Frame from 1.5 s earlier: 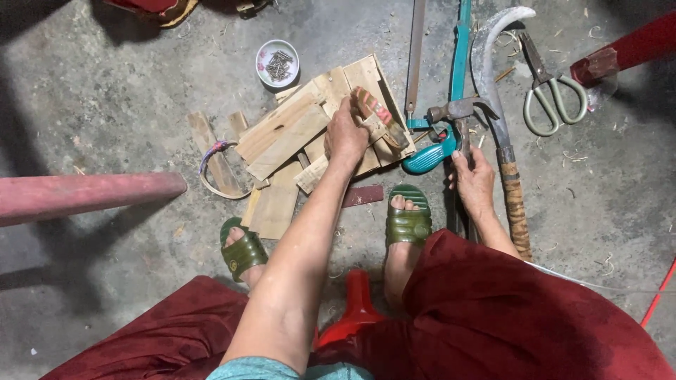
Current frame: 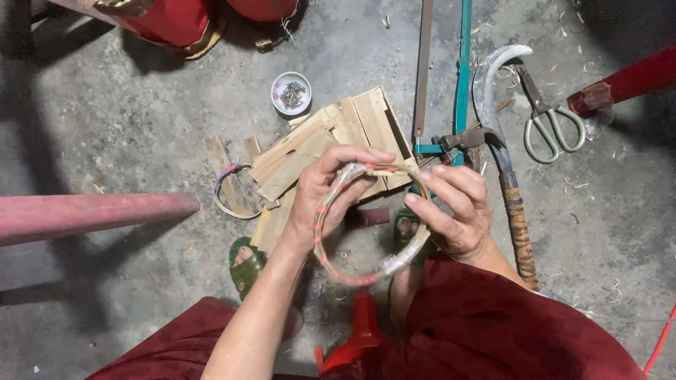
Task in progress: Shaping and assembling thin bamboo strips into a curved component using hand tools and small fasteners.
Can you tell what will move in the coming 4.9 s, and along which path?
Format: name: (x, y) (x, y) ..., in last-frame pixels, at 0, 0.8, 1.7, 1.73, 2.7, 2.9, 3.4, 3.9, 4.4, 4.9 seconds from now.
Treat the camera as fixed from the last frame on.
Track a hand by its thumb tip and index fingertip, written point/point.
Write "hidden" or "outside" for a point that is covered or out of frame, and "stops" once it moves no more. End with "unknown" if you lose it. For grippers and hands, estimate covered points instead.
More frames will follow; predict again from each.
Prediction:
bamboo hoop with red patterned wrapping: (372, 223) (390, 131) stops
claw hammer: (471, 160) (471, 160) (471, 160) (471, 160) (450, 153) (430, 148) (427, 149) (425, 147) (425, 151) (476, 164)
left hand: (375, 180)/(374, 162) (375, 143)/(368, 126) (376, 148)/(368, 143) (376, 148)/(368, 143) (376, 146)/(373, 139) stops
right hand: (407, 208)/(400, 199) (395, 168)/(404, 175) (391, 177)/(401, 157) (400, 176)/(412, 155) (440, 166)/(451, 148) (424, 162)/(425, 140) (421, 163)/(423, 145) (424, 162)/(425, 140) (417, 165)/(419, 145) (469, 175)/(479, 163)

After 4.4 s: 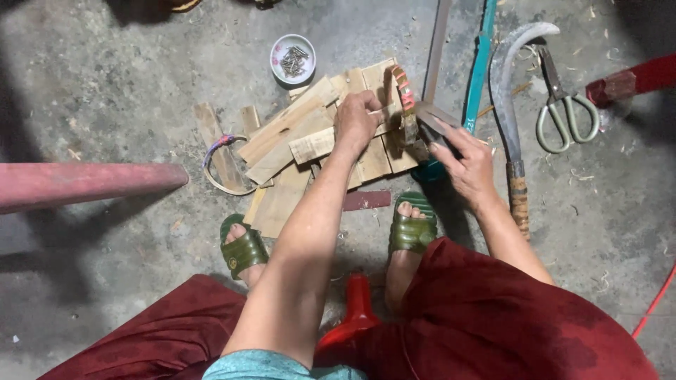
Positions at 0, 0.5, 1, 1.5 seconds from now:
claw hammer: (440, 131) (488, 146) (488, 154) (488, 159)
left hand: (381, 119)/(380, 112) (378, 120)/(376, 107) (386, 117)/(383, 96) (378, 121)/(380, 107)
right hand: (429, 145)/(433, 123) (478, 157)/(489, 144) (477, 164)/(488, 169) (414, 171)/(431, 142)

